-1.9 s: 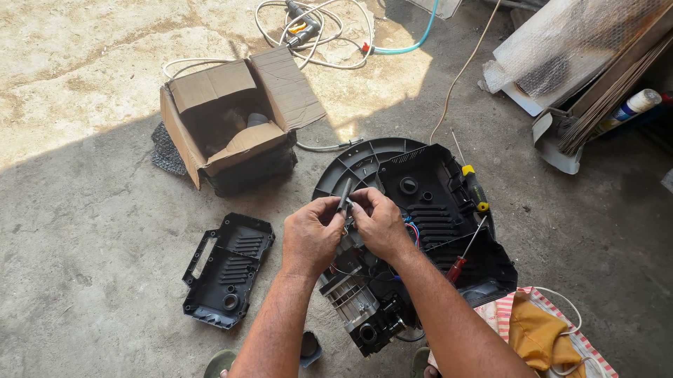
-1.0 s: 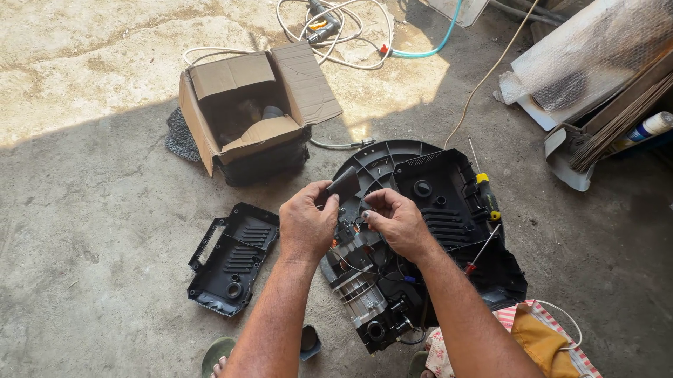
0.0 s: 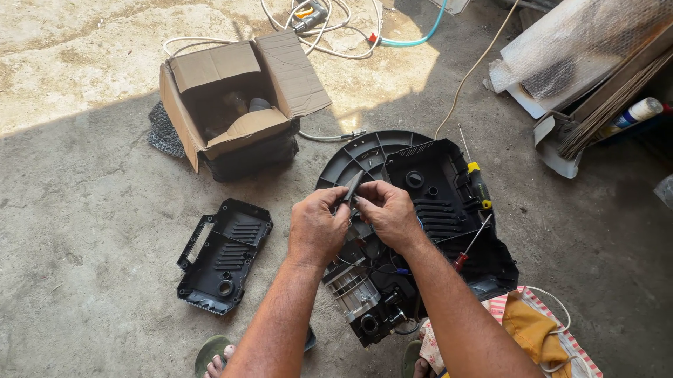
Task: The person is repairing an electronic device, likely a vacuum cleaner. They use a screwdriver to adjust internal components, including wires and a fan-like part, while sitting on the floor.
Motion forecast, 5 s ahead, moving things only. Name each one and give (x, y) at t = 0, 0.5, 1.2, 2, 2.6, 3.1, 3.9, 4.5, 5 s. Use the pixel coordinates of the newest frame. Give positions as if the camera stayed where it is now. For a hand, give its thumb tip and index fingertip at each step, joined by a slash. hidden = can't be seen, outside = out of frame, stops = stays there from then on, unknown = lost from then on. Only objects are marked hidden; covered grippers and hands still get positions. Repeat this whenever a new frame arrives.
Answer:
folded dark grey sandpaper: (352, 189) (354, 187) (356, 186) (325, 181) (346, 186) (355, 190) (355, 189) (296, 179) (297, 186)
left hand: (347, 202)/(350, 193) (348, 202)/(351, 193) (349, 203)/(352, 194) (316, 190)/(315, 177) (338, 199)/(338, 186) (348, 207)/(352, 195) (349, 208)/(353, 196) (287, 190)/(285, 177) (290, 196)/(288, 183)

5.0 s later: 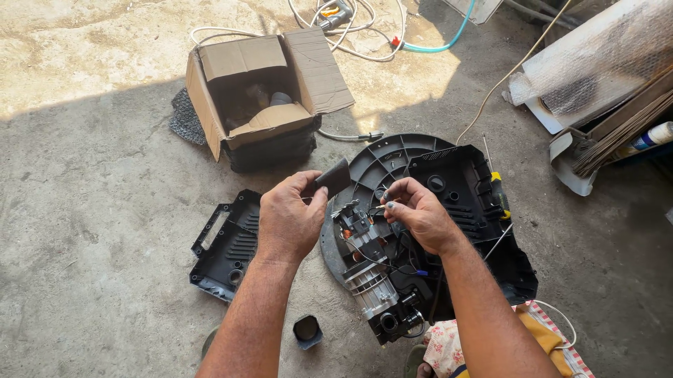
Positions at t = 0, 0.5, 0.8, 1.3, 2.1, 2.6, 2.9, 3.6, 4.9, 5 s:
folded dark grey sandpaper: (332, 180) (328, 182) (315, 183) (330, 186) (402, 170) (384, 162) (379, 161) stops
left hand: (323, 189)/(321, 176) (319, 192)/(319, 179) (306, 194)/(300, 181) (319, 198)/(318, 184) (388, 175)/(380, 164) (373, 165)/(361, 151) (373, 197)/(369, 187) (376, 180)/(373, 182) (384, 186)/(385, 200) (386, 185)/(387, 199)
right hand: (387, 206)/(388, 195) (389, 205)/(387, 195) (396, 203)/(394, 194) (394, 184)/(388, 195) (390, 206)/(386, 195) (399, 209)/(396, 198) stops

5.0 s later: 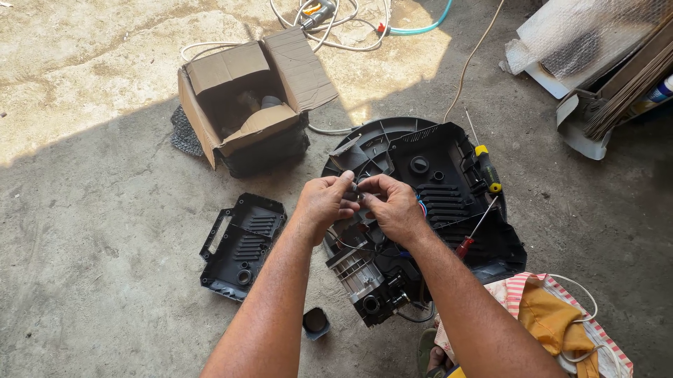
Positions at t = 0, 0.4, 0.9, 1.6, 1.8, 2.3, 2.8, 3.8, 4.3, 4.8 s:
left hand: (350, 176)/(355, 189) (341, 170)/(345, 191) (353, 196)/(353, 187) (345, 187)/(349, 185) (341, 185)/(348, 189) (328, 184)/(325, 166) (345, 194)/(347, 197) (337, 190)/(341, 193) (340, 196)/(343, 190) (323, 201)/(322, 202)
right hand: (363, 195)/(358, 190) (363, 199)/(359, 192) (365, 194)/(362, 187) (378, 180)/(376, 190) (363, 199)/(359, 181) (357, 197)/(353, 192) (357, 196)/(353, 189) (365, 192)/(357, 182) (352, 196)/(347, 192) (348, 196)/(346, 197)

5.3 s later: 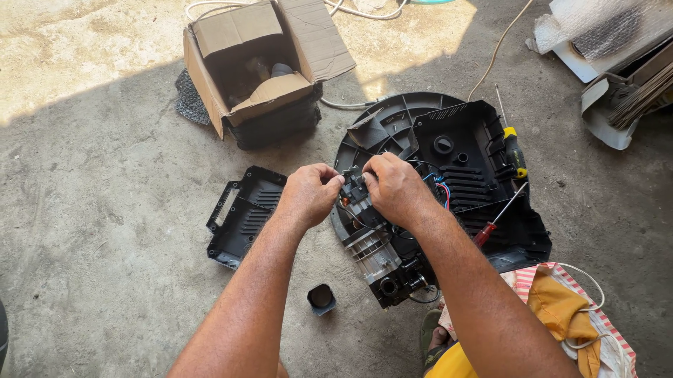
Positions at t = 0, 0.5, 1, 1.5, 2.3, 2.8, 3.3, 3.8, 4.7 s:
small wired motor brush: (364, 174) (363, 174) (378, 165) (371, 173) (362, 176) (358, 179) stops
left hand: (339, 181)/(337, 183) (341, 182)/(339, 183) (340, 180)/(334, 180) (344, 177)/(314, 166) (351, 184)/(316, 168) (351, 178)/(318, 168) (349, 178)/(325, 168) (349, 181)/(323, 165) (351, 186)/(327, 171)
right hand: (366, 176)/(368, 176) (365, 175)/(370, 172) (379, 169)/(376, 160) (372, 176)/(367, 168) (367, 179)/(362, 174) (362, 184)/(360, 175) (361, 181)/(356, 173) stops

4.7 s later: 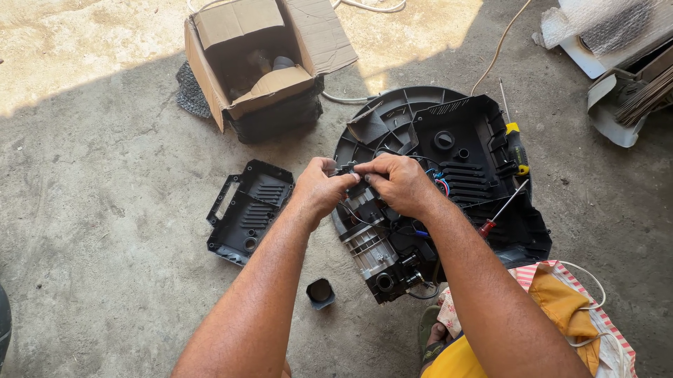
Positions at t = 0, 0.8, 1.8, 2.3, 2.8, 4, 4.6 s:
red-handled screwdriver: (494, 218) (494, 218) (546, 189) (439, 147) (419, 122) (413, 134) (410, 135)
electric motor and pump assembly: (370, 245) (370, 245) (378, 234) (377, 229) stops
right hand: (365, 177)/(357, 171) (369, 175)/(361, 168) (526, 204)/(525, 184) (411, 158)/(401, 151) (403, 142)/(390, 158) (389, 151)/(381, 166) (385, 149)/(377, 164)

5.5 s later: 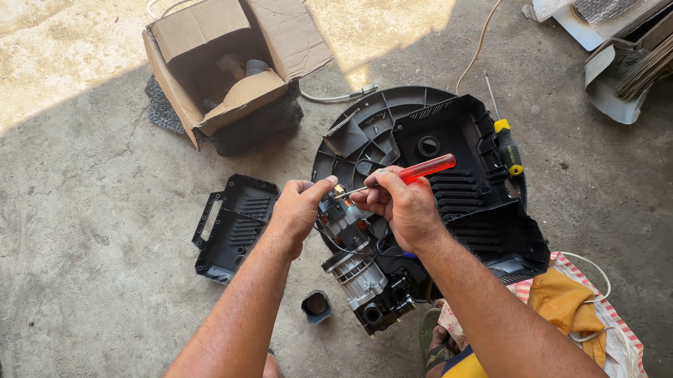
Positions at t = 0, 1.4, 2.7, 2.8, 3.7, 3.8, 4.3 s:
red-handled screwdriver: (403, 176) (380, 192) (408, 181) (409, 178) (370, 193) (367, 194) (369, 186)
left hand: (331, 183)/(314, 188) (337, 191)/(317, 191) (333, 183)/(317, 176) (333, 182)/(320, 176) (331, 200)/(312, 178) stops
right hand: (383, 173)/(371, 182) (356, 196)/(349, 204) (382, 177)/(374, 185) (383, 173)/(375, 181) (344, 196)/(341, 188) (344, 200)/(342, 191) (342, 193)/(337, 185)

